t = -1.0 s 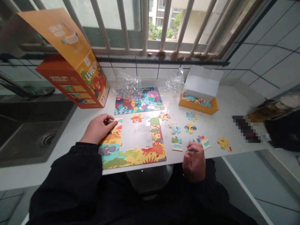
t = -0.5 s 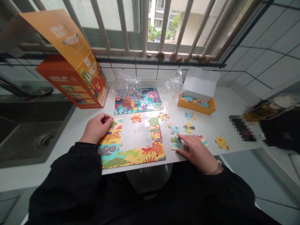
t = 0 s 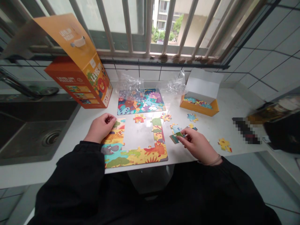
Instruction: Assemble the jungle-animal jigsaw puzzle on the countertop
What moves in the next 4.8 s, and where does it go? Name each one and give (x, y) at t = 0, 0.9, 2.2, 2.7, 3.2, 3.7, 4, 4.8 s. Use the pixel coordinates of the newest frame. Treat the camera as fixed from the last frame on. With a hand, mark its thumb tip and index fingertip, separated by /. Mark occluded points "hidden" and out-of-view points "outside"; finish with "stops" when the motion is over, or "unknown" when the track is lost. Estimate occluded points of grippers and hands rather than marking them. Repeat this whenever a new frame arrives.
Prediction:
green treetop and sky edge puzzle piece: (176, 137) (162, 135) (163, 144) (177, 145) stops
red arc and cloud edge puzzle piece: (205, 141) (205, 141) (205, 141) (205, 141) (206, 138) (201, 133) (199, 131) (125, 120)
left hand: (115, 120)/(114, 121) (116, 120)/(114, 121) (116, 120)/(114, 121) (117, 121)/(114, 122) (117, 121)/(114, 121) (117, 121)/(114, 121) (116, 121)/(114, 122) (119, 122)/(120, 121)
right hand: (177, 137)/(179, 138) (163, 135)/(164, 127) (167, 143)/(163, 138) (189, 141)/(188, 136) (213, 145)/(210, 136) (199, 137)/(205, 127) (199, 134)/(200, 126) (132, 119)/(129, 117)

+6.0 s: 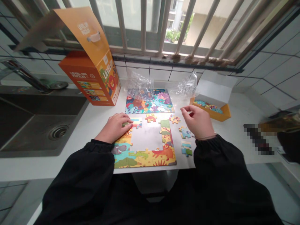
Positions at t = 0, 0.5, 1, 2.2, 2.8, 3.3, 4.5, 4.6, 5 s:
red and yellow puzzle piece: (150, 118) (150, 118) (155, 119) (189, 158) (218, 138) stops
left hand: (132, 124)/(132, 125) (135, 124)/(133, 124) (152, 122)/(152, 119) (182, 168)/(190, 155) (155, 166)/(158, 158) stops
right hand: (182, 110)/(182, 111) (208, 147)/(205, 147) (208, 150)/(205, 150) (191, 157)/(191, 150) (218, 138)/(222, 137) (211, 147)/(208, 145) (192, 137)/(189, 131) (189, 135)/(186, 127) (187, 136)/(187, 126)

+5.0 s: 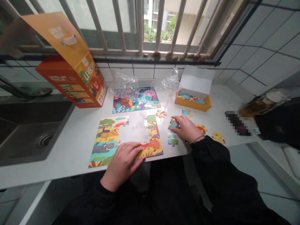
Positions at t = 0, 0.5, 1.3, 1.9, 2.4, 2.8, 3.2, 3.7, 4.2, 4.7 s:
green treetop and sky edge puzzle piece: (172, 140) (172, 140) (173, 139) (143, 118) stops
right hand: (173, 128)/(172, 119) (175, 123)/(175, 122) (174, 144)/(171, 132) (143, 123)/(140, 107) (144, 125)/(142, 112) (143, 124)/(142, 112) (144, 123)/(143, 116) (151, 117)/(143, 115) (156, 114)/(149, 118) (217, 138)/(209, 136)

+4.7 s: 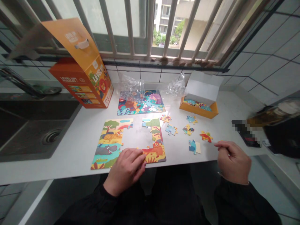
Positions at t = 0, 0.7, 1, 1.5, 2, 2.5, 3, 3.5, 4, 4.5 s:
blue elephant and cream edge puzzle piece: (195, 147) (190, 146) (190, 146) (168, 130) (137, 123) stops
right hand: (224, 148)/(216, 146) (189, 150)/(189, 144) (190, 150)/(191, 143) (169, 136)/(169, 127) (140, 126)/(138, 120) (139, 127)/(136, 125) (139, 127)/(136, 124) (139, 127)/(133, 125) (150, 120)/(143, 119) (149, 122)/(142, 122)

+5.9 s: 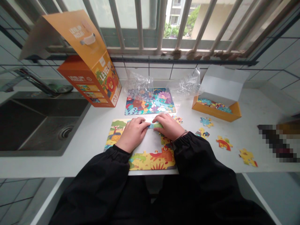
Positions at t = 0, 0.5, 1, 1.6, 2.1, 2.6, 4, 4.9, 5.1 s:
light blue interior puzzle piece: (183, 132) (183, 132) (183, 132) (182, 135) (183, 140) (187, 142) (154, 134) stops
left hand: (147, 128)/(151, 125) (145, 127)/(150, 125) (147, 126)/(146, 115) (132, 113)/(137, 111) (124, 132)/(124, 124) (127, 133)/(126, 124) stops
right hand: (155, 127)/(153, 123) (158, 125)/(152, 125) (179, 120)/(168, 114) (186, 142)/(186, 133) (184, 143)/(187, 137) (185, 144)/(189, 133) (159, 134)/(162, 130) (162, 138)/(161, 128) (162, 138)/(160, 132)

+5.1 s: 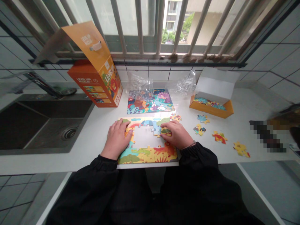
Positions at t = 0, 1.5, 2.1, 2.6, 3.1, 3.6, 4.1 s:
blue puzzle piece with yellow tabs: (203, 119) (202, 118) (198, 116) (188, 118) (174, 130) (157, 140) (156, 139)
left hand: (130, 130)/(129, 123) (130, 130)/(129, 122) (130, 130)/(129, 123) (130, 130)/(129, 122) (131, 130)/(129, 122) (131, 130)/(129, 123) (142, 134)/(141, 127)
right hand: (162, 134)/(161, 128) (201, 120)/(206, 116) (199, 118)/(201, 110) (188, 120)/(194, 111) (176, 125)/(180, 128) (158, 136)/(162, 138) (160, 135)/(162, 135)

